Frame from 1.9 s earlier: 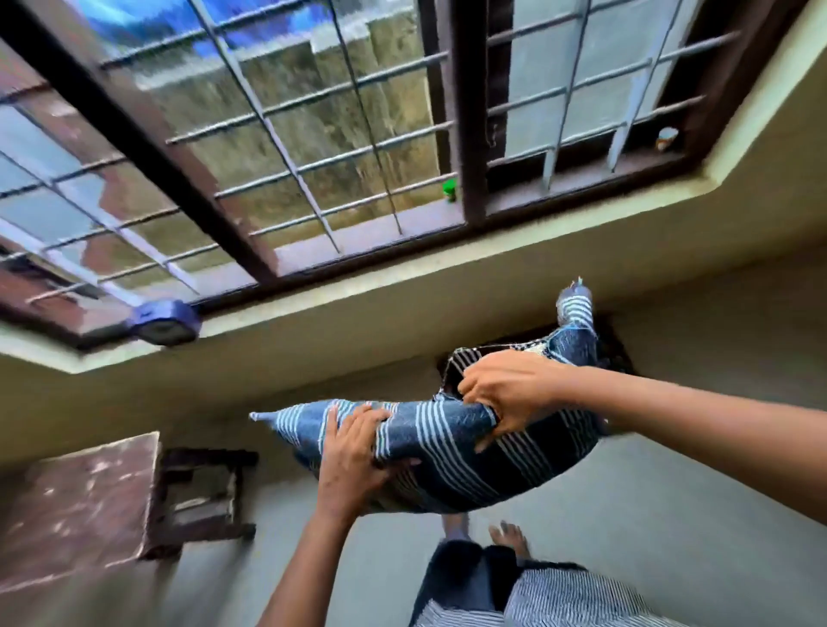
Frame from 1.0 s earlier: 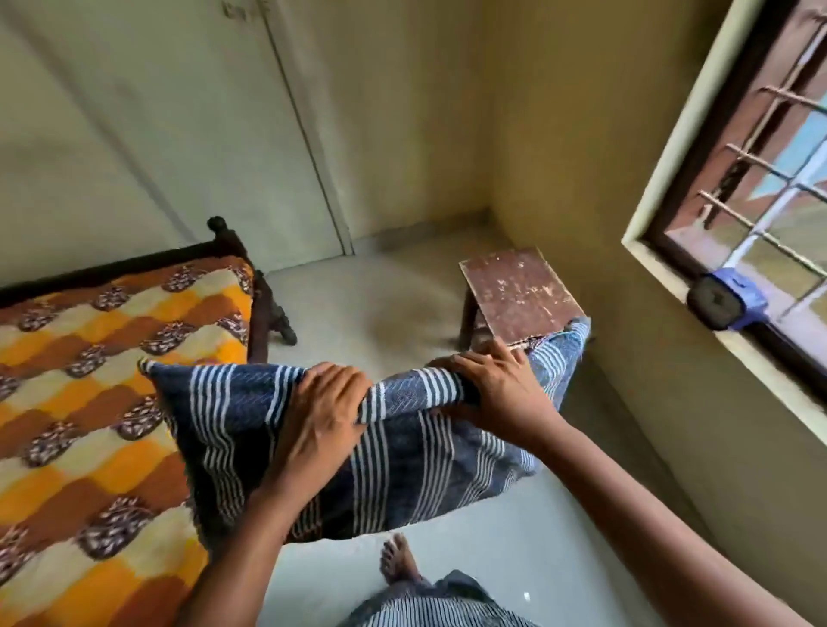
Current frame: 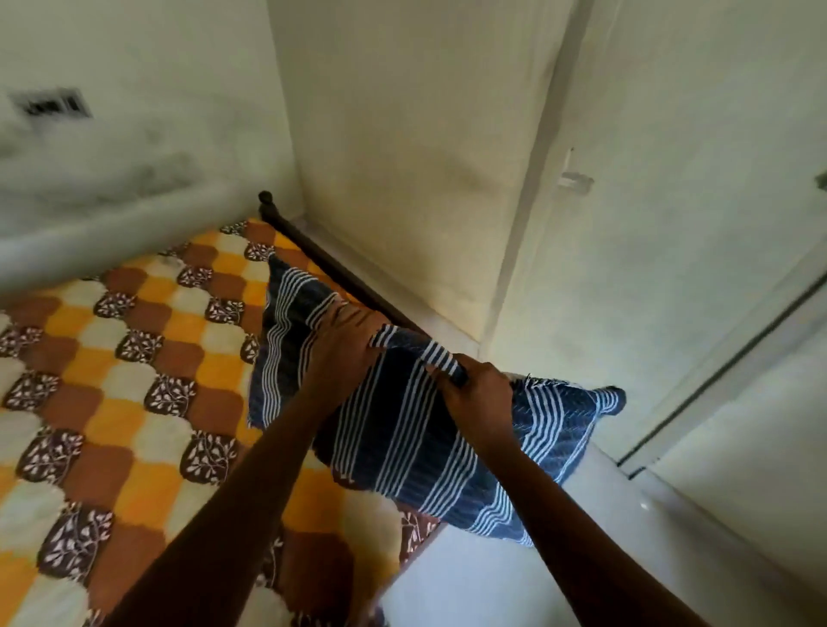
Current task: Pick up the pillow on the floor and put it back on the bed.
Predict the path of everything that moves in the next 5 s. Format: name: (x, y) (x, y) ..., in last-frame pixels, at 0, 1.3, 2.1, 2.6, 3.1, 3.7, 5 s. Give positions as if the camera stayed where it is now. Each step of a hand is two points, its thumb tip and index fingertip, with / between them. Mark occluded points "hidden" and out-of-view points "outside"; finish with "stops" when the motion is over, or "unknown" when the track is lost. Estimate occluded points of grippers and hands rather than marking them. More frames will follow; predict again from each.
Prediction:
navy striped pillow: (413, 420) (402, 351) (394, 379) stops
left hand: (394, 321)/(378, 316) (367, 368)/(339, 401) (370, 530)/(378, 534) outside outside unknown
right hand: (427, 351)/(434, 358) (434, 383)/(444, 408) (500, 562)/(492, 559) outside unknown

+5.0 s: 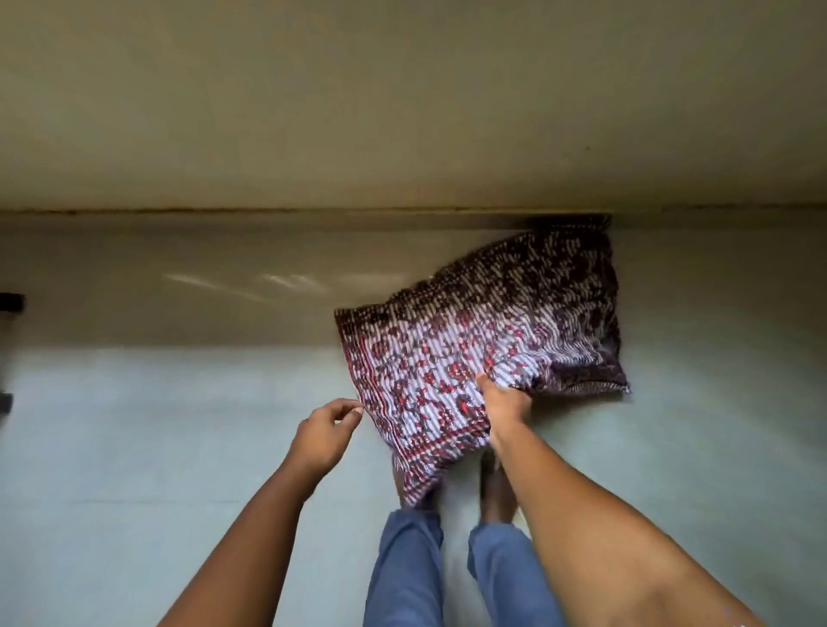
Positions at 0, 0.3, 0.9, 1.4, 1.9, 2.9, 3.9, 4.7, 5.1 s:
maroon floral pillow: (478, 346) (611, 518) hidden hidden hidden hidden hidden hidden hidden
left hand: (356, 406)/(365, 405) (395, 463)/(408, 450) unknown
right hand: (484, 378)/(499, 404) (620, 471)/(624, 482) unknown

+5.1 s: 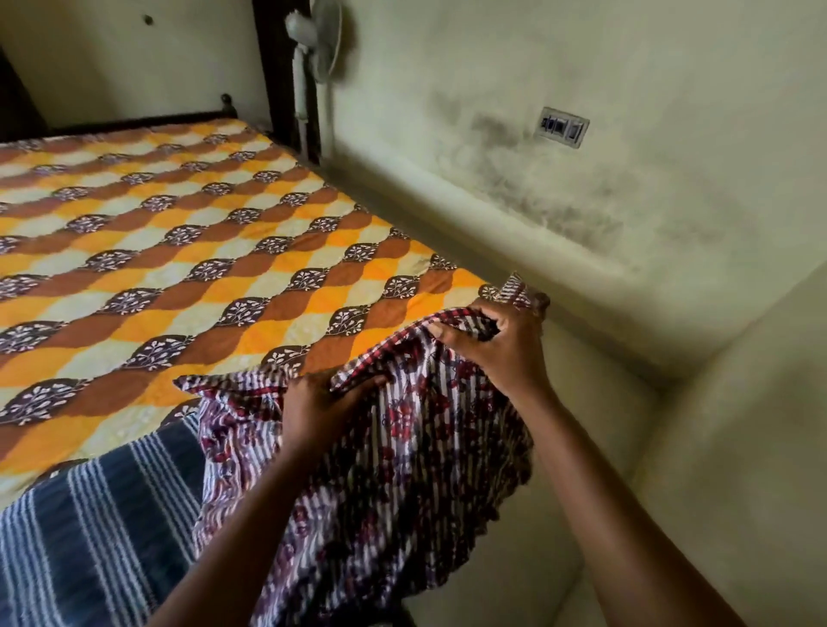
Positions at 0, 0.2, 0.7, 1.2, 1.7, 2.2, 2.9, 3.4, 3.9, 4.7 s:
maroon floral pillow: (375, 465) (409, 409) (433, 310) (433, 306) (439, 314) (454, 328) (459, 328) (459, 328) (425, 337) (411, 323)
left hand: (380, 380)/(359, 398) (400, 336)/(391, 348) (401, 259)/(393, 267) (431, 341)/(443, 348) (422, 351)/(424, 380) (449, 378)/(441, 398) (481, 315)/(468, 315) (364, 331)/(343, 337) (324, 351)/(327, 365) (304, 351)/(287, 361)
right hand: (431, 328)/(458, 324) (454, 279)/(467, 282) (431, 222)/(441, 218) (465, 287)/(461, 291) (492, 305)/(498, 324) (517, 322)/(520, 337) (526, 307)/(520, 313) (429, 311)/(411, 319) (339, 318)/(331, 317) (314, 331)/(304, 328)

